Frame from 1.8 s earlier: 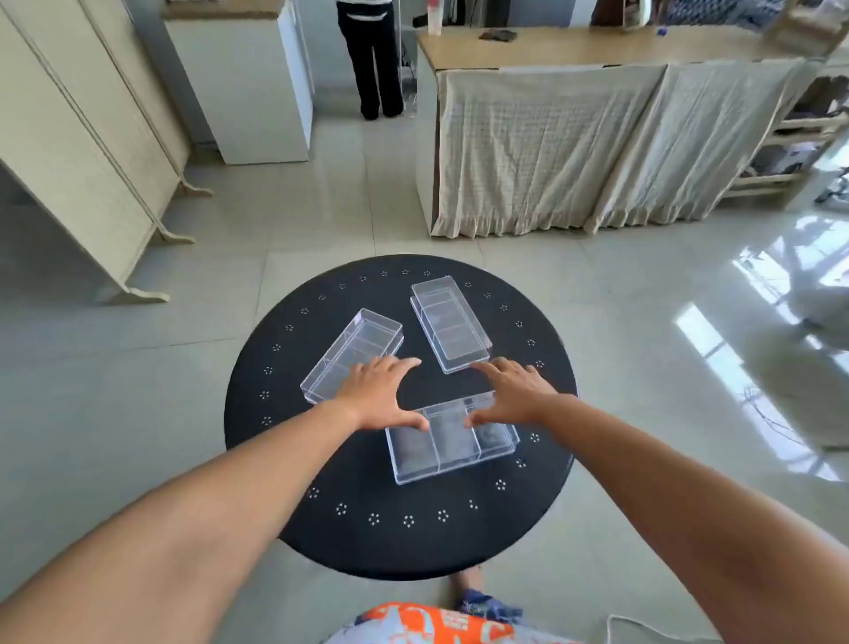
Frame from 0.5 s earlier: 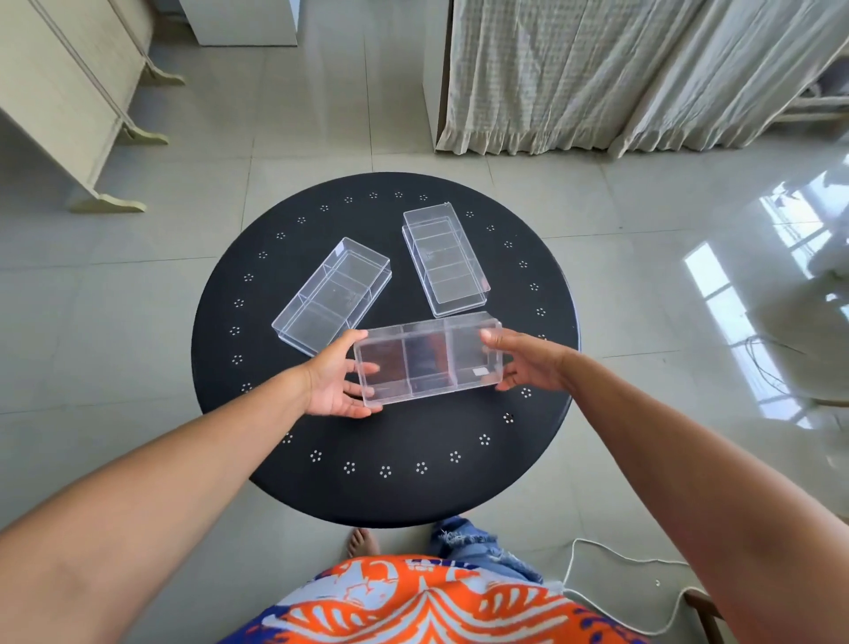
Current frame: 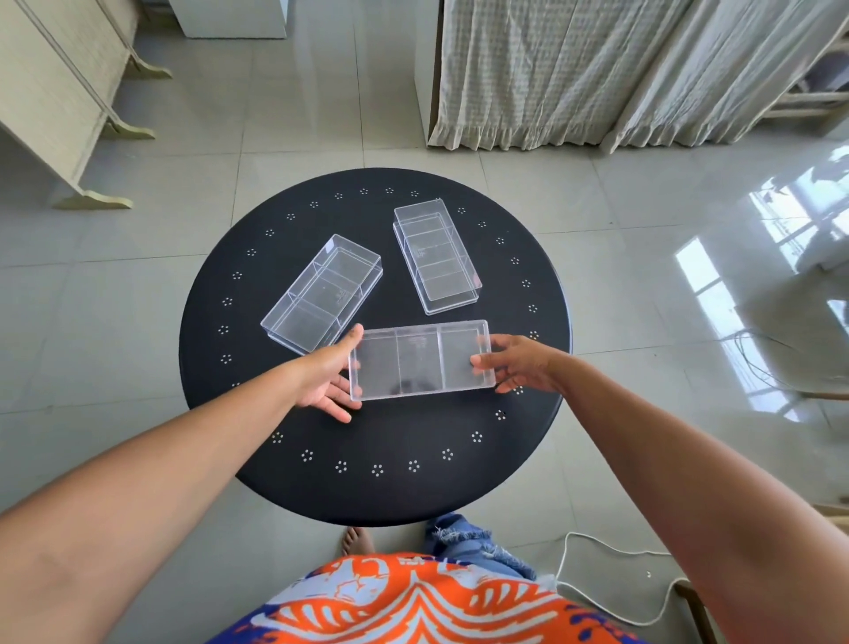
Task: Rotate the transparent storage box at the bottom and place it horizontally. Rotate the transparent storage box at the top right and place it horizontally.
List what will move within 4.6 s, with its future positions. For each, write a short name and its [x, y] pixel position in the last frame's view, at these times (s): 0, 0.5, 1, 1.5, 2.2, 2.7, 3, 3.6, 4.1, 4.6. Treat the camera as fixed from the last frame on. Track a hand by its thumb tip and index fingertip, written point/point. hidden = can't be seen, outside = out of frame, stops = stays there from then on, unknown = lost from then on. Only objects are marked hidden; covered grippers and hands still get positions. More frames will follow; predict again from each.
clear plastic three-compartment box: [436, 255] [436, 255] [436, 255] [436, 255] [439, 248] [450, 217] [458, 219] [457, 222] [458, 238] [456, 241]
left hand: [365, 329]/[361, 370] [379, 359]/[355, 368] [375, 358]/[355, 366] [397, 239]/[388, 221] [419, 210]/[397, 214] [424, 152]/[422, 170] [423, 170]/[422, 173] [410, 206]/[407, 216] [416, 230]/[404, 237] [414, 241]/[410, 243]
right hand: [471, 363]/[467, 355] [468, 362]/[473, 369] [466, 358]/[472, 362] [443, 299]/[490, 262] [431, 297]/[468, 251] [488, 235]/[481, 237] [514, 216]/[486, 238] [520, 200]/[500, 231] [509, 226]/[504, 250] [506, 236]/[503, 248]

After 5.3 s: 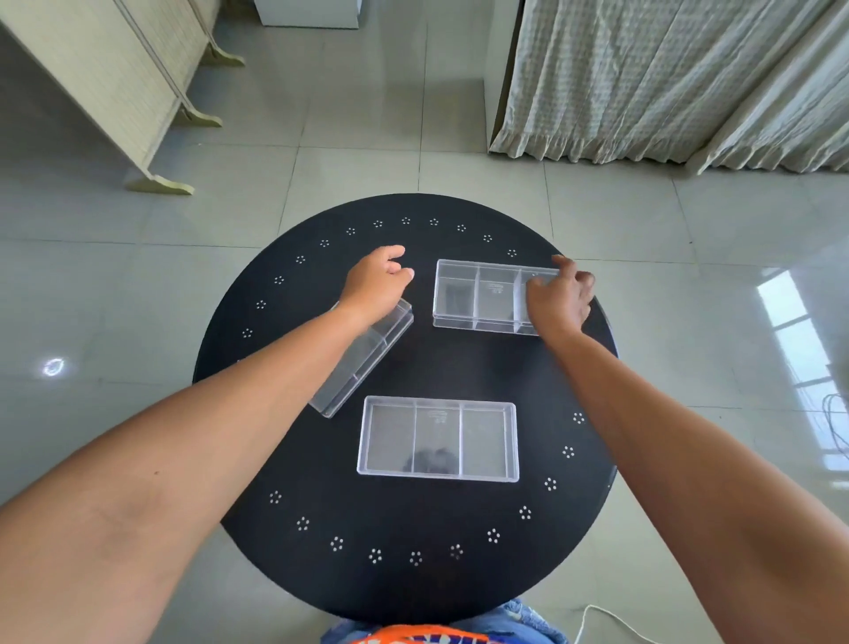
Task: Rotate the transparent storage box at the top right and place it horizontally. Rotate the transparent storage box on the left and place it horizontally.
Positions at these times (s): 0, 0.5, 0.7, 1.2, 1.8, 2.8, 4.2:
clear plastic three-compartment box: [361, 356] [361, 356] [342, 342] [332, 333] [332, 338] [360, 340] [360, 341]
left hand: [409, 270]/[404, 250] [332, 362]/[290, 312] [337, 412]/[287, 337] [312, 379]/[262, 333] [256, 301]/[276, 323] [307, 350]/[304, 352] [326, 381]/[337, 366]
right hand: [542, 283]/[556, 261] [389, 294]/[391, 270] [383, 312]/[394, 279] [390, 311]/[386, 273] [385, 324]/[389, 295] [416, 316]/[429, 296] [463, 353]/[446, 347]

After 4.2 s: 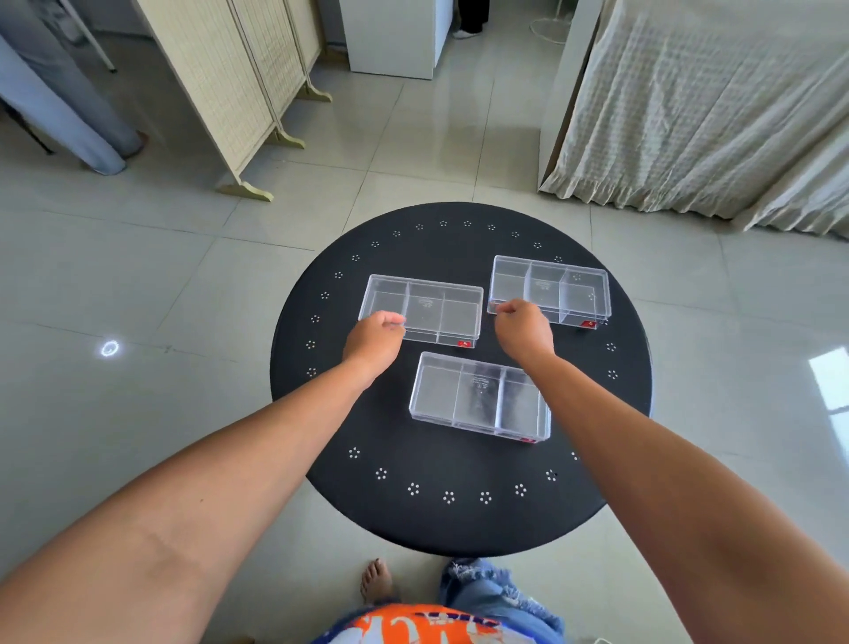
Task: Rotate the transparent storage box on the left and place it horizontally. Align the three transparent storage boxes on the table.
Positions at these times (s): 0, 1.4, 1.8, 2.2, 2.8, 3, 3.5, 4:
clear plastic three-compartment box: [480, 397] [369, 371] [351, 365] stops
left hand: [396, 328]/[404, 320] [321, 371]/[325, 364] [301, 363]/[308, 358] [298, 363]/[306, 353] [297, 360]/[302, 345] [298, 362]/[305, 348] [299, 364]/[307, 347] [296, 332]/[290, 311]
right hand: [511, 321]/[496, 318] [417, 379]/[417, 371] [401, 373]/[402, 364] [397, 374]/[405, 363] [407, 371]/[428, 353] [404, 376]/[409, 366] [401, 379]/[411, 366] [428, 350]/[448, 343]

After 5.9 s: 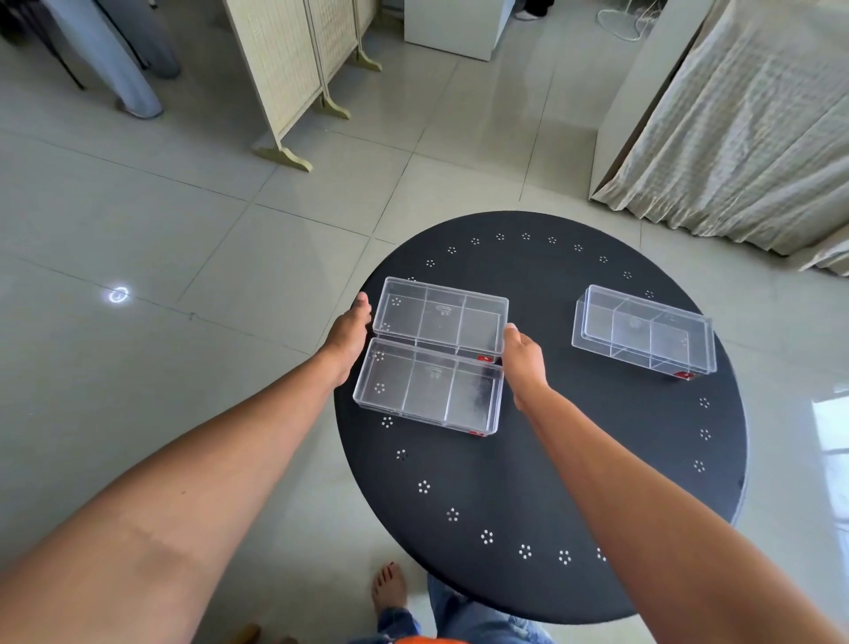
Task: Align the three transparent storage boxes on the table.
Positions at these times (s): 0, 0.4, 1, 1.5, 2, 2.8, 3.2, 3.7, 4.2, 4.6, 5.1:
clear plastic three-compartment box: [645, 332] [645, 332] [645, 332] [645, 332] [645, 332] [643, 331] [627, 308] [496, 251] [459, 260] stops
left hand: [365, 295]/[373, 309] [371, 299]/[380, 315] [376, 298]/[382, 312] [380, 297]/[384, 311] [423, 276]/[433, 266] [604, 320]/[584, 304] [576, 302]/[585, 296] [437, 245]/[438, 230] [400, 261]/[397, 247] [397, 255]/[397, 258] [399, 246]/[398, 258]
right hand: [512, 332]/[492, 352] [518, 326]/[500, 355] [518, 329]/[500, 357] [519, 328]/[497, 355] [563, 338]/[547, 325] [702, 344]/[721, 354] [700, 332]/[680, 337] [562, 276]/[556, 281] [526, 281]/[528, 284] [525, 275]/[514, 285] [521, 279]/[510, 289]

